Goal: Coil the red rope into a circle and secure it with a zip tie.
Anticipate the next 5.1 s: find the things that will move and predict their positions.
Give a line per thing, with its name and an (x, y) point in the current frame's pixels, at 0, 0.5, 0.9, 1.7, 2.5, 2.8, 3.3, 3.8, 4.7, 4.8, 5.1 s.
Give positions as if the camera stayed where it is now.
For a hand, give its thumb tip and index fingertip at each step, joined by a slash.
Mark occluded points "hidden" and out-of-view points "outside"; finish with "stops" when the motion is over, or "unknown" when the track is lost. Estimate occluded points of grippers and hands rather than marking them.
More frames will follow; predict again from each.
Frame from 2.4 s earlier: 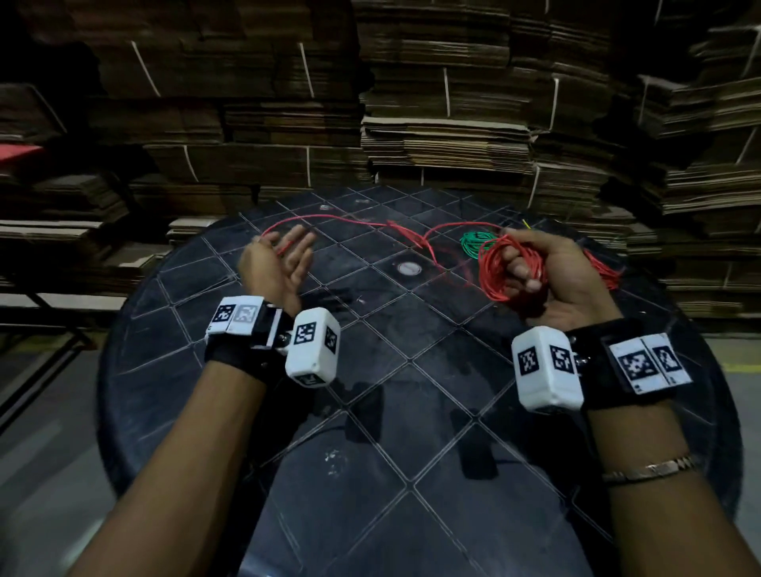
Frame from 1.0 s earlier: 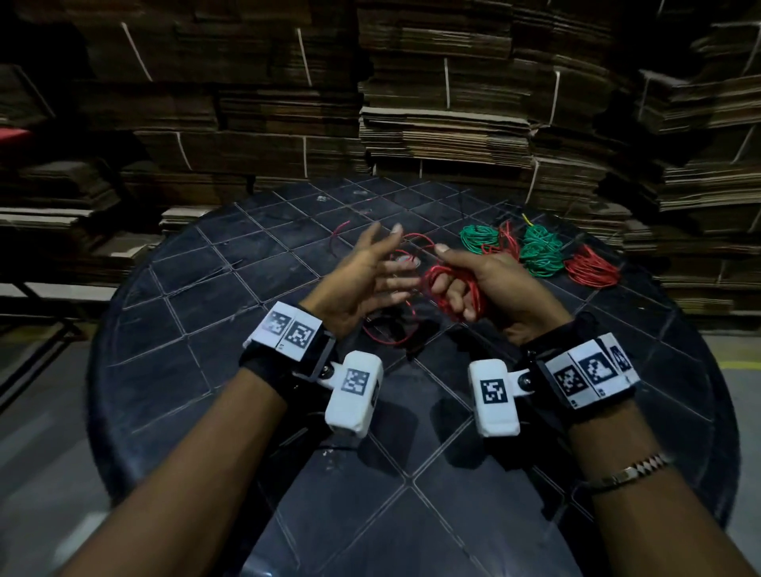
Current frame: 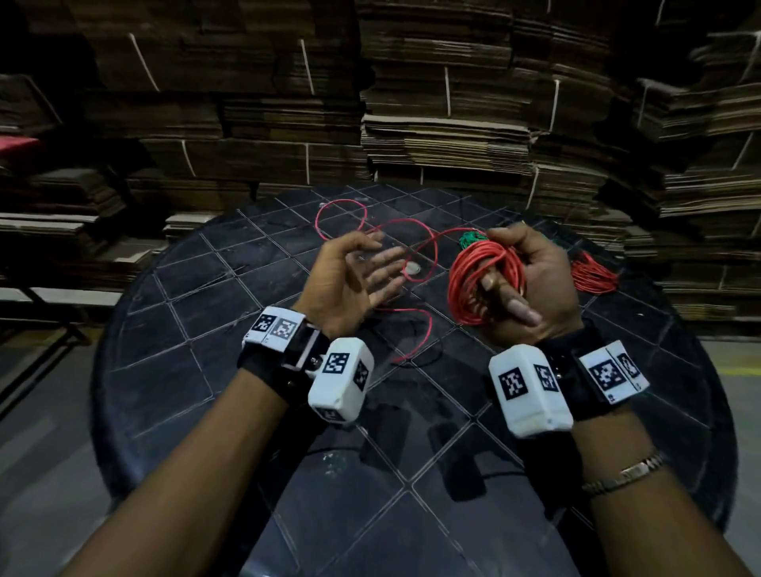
red rope: (482, 281) (471, 281) (518, 244) (431, 334) (495, 272) (430, 316) (431, 293) (496, 247) (436, 295) (461, 266) (513, 243)
left hand: (378, 243)/(389, 236) (380, 237)/(412, 241) (386, 248)/(409, 255) (343, 237)/(349, 238) (386, 238)/(406, 241) (341, 209)/(355, 205) (341, 235)/(354, 242) (392, 242)/(417, 263) (375, 241)/(396, 264) (402, 247)/(417, 272) (423, 258)/(431, 264)
right hand: (488, 232)/(497, 287) (489, 233)/(477, 279) (543, 215)/(504, 211) (401, 287)/(415, 348) (464, 260)/(468, 262) (388, 322)/(407, 347) (438, 239)/(423, 294) (507, 216)/(488, 216) (444, 251)/(434, 289) (484, 222)/(466, 248) (539, 210)/(516, 200)

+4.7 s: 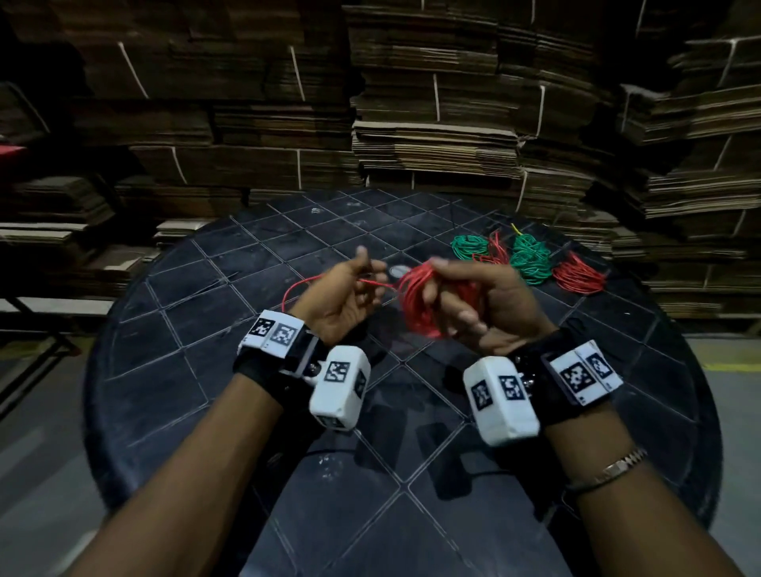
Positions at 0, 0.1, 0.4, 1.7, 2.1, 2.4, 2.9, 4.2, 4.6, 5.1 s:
red rope: (428, 299) (452, 270) (503, 246) (430, 304) (436, 311) (436, 310) (429, 301) (414, 293) (420, 301) (421, 292)
left hand: (367, 246)/(389, 268) (395, 251)/(409, 276) (415, 262)/(423, 268) (423, 252)/(457, 273) (431, 264)/(451, 290) (426, 275)/(447, 274) (419, 280)/(430, 266) (408, 261)/(410, 230) (411, 263)/(427, 266) (408, 255)/(427, 257)
right hand: (435, 255)/(426, 293) (473, 227)/(457, 252) (527, 214)/(505, 204) (436, 295)/(413, 287) (429, 290)/(419, 297) (419, 290)/(391, 277) (424, 289)/(434, 271) (439, 277)/(442, 267) (437, 271)/(434, 264) (556, 321)/(591, 321)

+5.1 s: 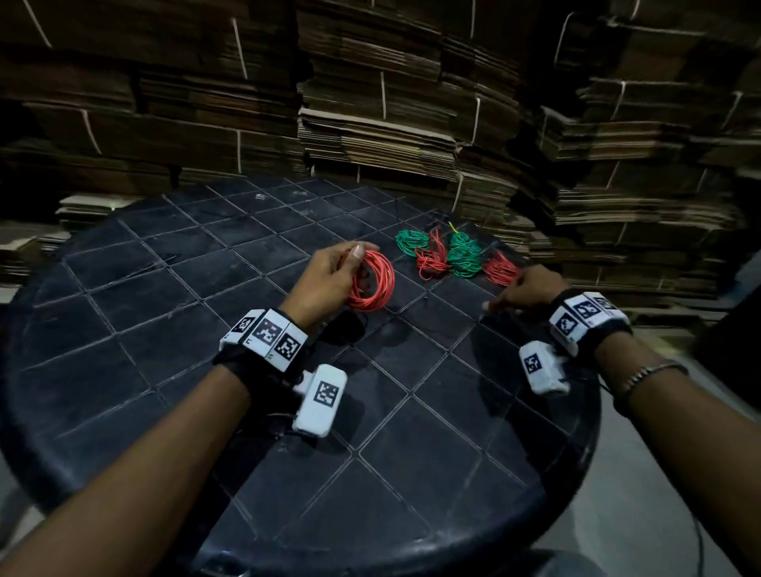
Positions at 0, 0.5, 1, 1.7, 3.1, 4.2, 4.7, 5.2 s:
red rope: (371, 281) (359, 278) (312, 245) (311, 242) (339, 257) (352, 274) stops
black zip tie: hidden hidden (369, 250) (320, 266) (341, 232) (369, 232) (373, 236) (376, 244)
left hand: (360, 245)/(377, 248) (346, 245)/(362, 246) (292, 215)/(310, 210) (297, 216)/(310, 205) (333, 236)/(336, 224) (354, 249)/(359, 239) (360, 254)/(366, 242) (360, 253)/(364, 241)
right hand: (485, 309)/(511, 309) (484, 314)/(490, 316) (411, 267)/(379, 247) (312, 275)/(314, 285) (350, 260)/(347, 252) (378, 238)/(372, 239) (378, 240)/(376, 243) (380, 245)/(380, 249)

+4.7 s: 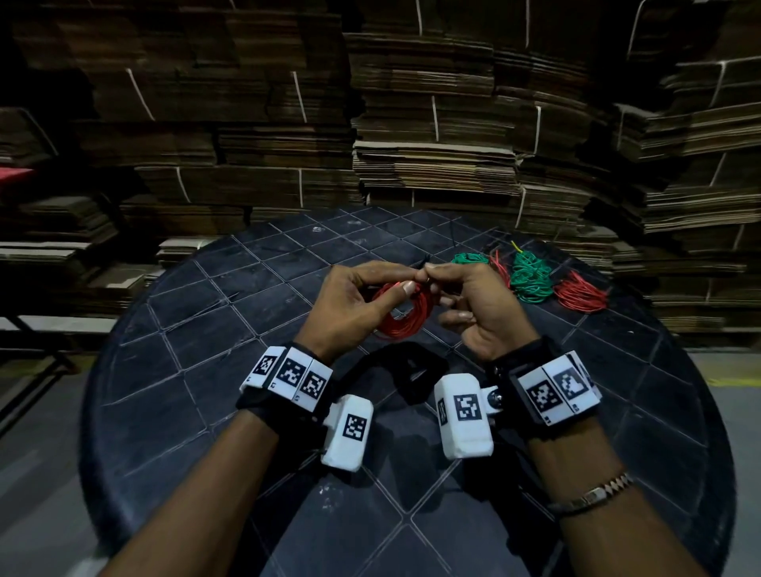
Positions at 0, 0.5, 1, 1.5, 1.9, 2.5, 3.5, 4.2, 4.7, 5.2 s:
red rope: (403, 309) (402, 307) (405, 308) (403, 308) (405, 306) (403, 318) (413, 318) (412, 327) (404, 315) (553, 304)
left hand: (408, 287)/(415, 273) (408, 286)/(413, 272) (410, 288)/(417, 275) (410, 286)/(415, 274) (407, 282)/(412, 264) (405, 287)/(413, 277) (416, 297)/(419, 281) (415, 298)/(414, 289) (399, 291)/(400, 289) (405, 306)/(407, 301)
right hand: (428, 270)/(425, 273) (430, 276)/(429, 280) (430, 280)/(430, 287) (427, 282)/(433, 273) (432, 265)/(429, 259) (438, 256)/(438, 251) (440, 262)/(438, 256) (435, 272)/(431, 271) (416, 320)/(413, 305) (555, 294)/(553, 301)

